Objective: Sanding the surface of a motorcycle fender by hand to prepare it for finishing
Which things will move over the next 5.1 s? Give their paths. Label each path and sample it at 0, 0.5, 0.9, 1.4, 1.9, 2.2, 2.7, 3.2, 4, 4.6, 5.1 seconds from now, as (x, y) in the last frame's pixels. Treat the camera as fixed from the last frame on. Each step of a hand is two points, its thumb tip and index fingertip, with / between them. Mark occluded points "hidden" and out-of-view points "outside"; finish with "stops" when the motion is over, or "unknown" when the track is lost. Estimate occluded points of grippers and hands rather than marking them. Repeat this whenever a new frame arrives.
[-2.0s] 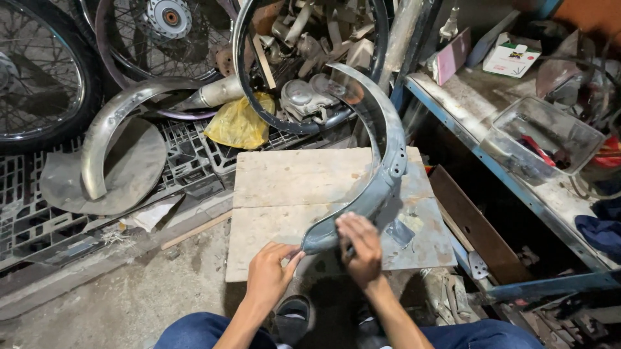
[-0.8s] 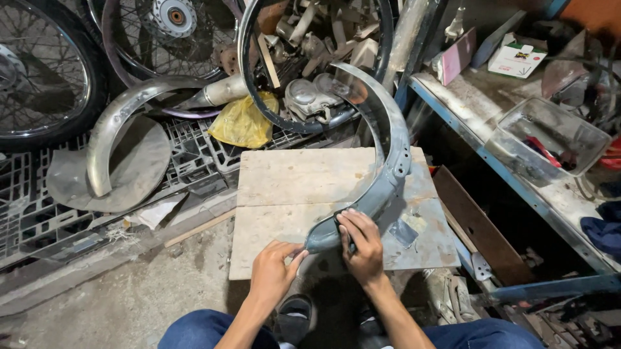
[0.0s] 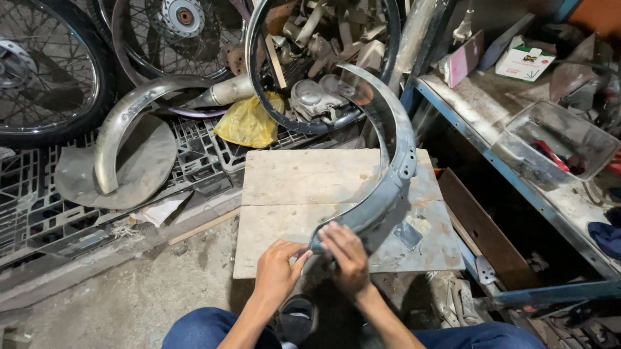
small dark sandpaper piece: (330, 246) (346, 236) (334, 251) (326, 259) (345, 249) (338, 252) (328, 258) (341, 253) (331, 258) (331, 257) (349, 248)
right hand: (325, 247)/(321, 233) (339, 234)/(337, 223) (330, 252)/(322, 239) (319, 264)/(314, 249) (337, 248)/(336, 234) (334, 256)/(328, 241) (325, 260)/(318, 250) (336, 255)/(331, 241) (327, 260)/(321, 249) (327, 260)/(320, 248) (343, 245)/(339, 232)

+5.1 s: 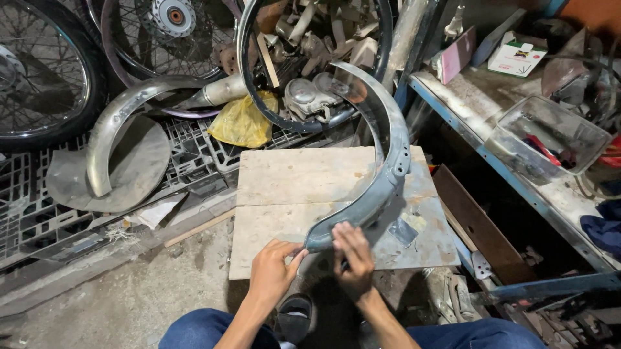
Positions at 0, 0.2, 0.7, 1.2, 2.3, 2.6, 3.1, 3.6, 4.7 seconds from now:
small dark sandpaper piece: (343, 246) (326, 254) (335, 253) (352, 239) (350, 244) (349, 243) (370, 226) (356, 236) (326, 249)
right hand: (338, 244)/(334, 231) (323, 260)/(316, 246) (329, 255)/(322, 240) (349, 237)/(346, 225) (345, 242)/(340, 231) (343, 242)/(341, 230) (367, 227)/(366, 216) (352, 233)/(348, 224) (322, 253)/(316, 239)

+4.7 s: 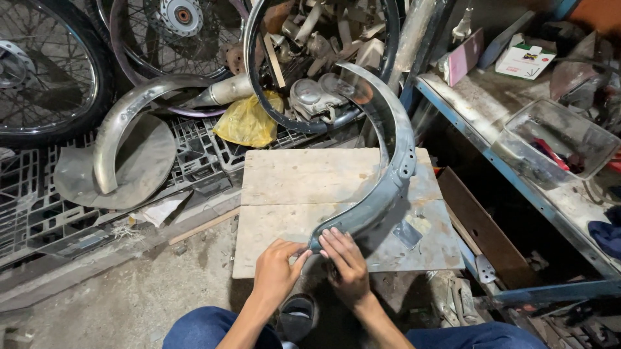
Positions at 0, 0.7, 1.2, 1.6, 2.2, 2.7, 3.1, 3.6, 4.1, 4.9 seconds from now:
small dark sandpaper piece: (331, 249) (337, 241) (330, 246) (366, 223) (370, 223) (339, 241) (335, 241) (353, 226) (348, 230) (355, 221)
right hand: (327, 253)/(320, 239) (335, 250)/(331, 230) (330, 255)/(323, 236) (359, 231)/(365, 211) (365, 227)/(368, 210) (332, 245)/(330, 229) (328, 247)/(327, 228) (347, 232)/(349, 214) (341, 234)/(341, 218) (351, 230)/(354, 214)

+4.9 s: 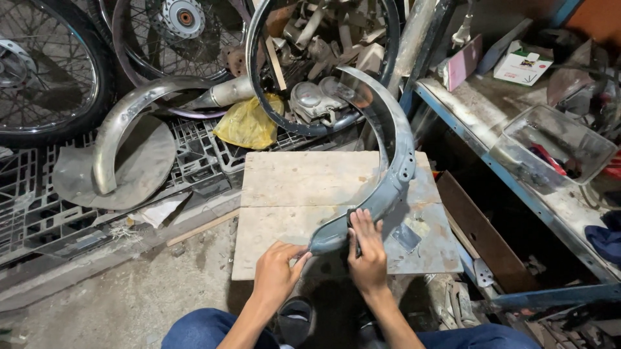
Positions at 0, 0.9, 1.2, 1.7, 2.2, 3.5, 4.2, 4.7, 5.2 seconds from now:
small dark sandpaper piece: (355, 224) (330, 247) (346, 235) (327, 249) (324, 251) (329, 250) (325, 255) (348, 240) (359, 227)
right hand: (351, 233)/(354, 216) (323, 252)/(323, 235) (341, 239)/(341, 222) (323, 255)/(319, 240) (324, 261)/(319, 242) (323, 258)/(324, 238) (323, 265)/(320, 246) (343, 244)/(344, 227) (356, 236)/(359, 220)

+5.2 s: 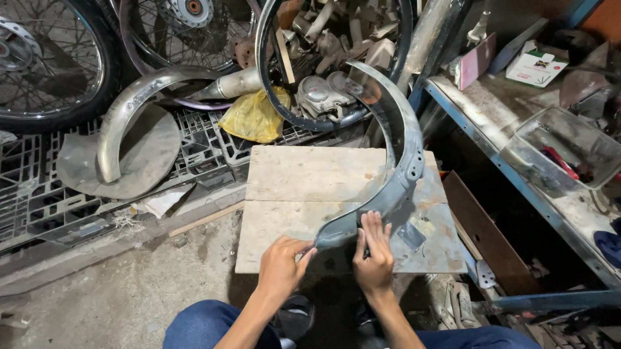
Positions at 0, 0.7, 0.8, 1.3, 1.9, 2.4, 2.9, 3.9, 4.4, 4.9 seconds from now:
small dark sandpaper piece: (365, 225) (365, 228) (350, 242) (366, 226) (368, 226) (349, 244) (329, 255) (357, 237) (366, 231) (335, 251)
right hand: (361, 234)/(365, 217) (361, 234)/(366, 219) (345, 246)/(342, 230) (363, 233)/(366, 218) (365, 234)/(369, 218) (344, 250)/(345, 232) (326, 264)/(323, 248) (352, 244)/(355, 227) (362, 237)/(366, 221) (332, 257)/(331, 241)

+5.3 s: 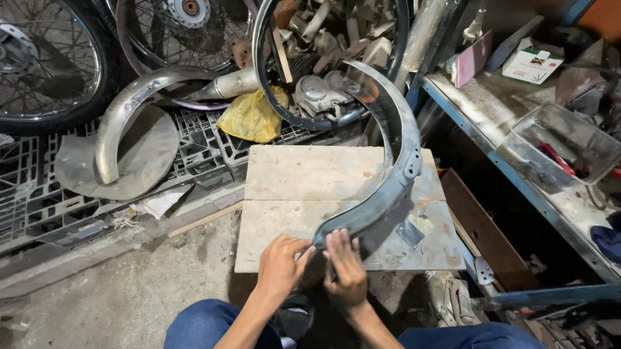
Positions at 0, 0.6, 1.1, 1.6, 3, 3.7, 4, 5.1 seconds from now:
small dark sandpaper piece: (333, 248) (338, 246) (362, 232) (342, 241) (322, 235) (321, 248) (325, 232) (326, 235)
right hand: (327, 254)/(330, 237) (332, 252)/(336, 234) (353, 238)/(361, 221) (338, 247)/(339, 229) (311, 248)/(323, 227) (312, 259)/(321, 238) (315, 243)/(325, 223) (316, 246)/(325, 225)

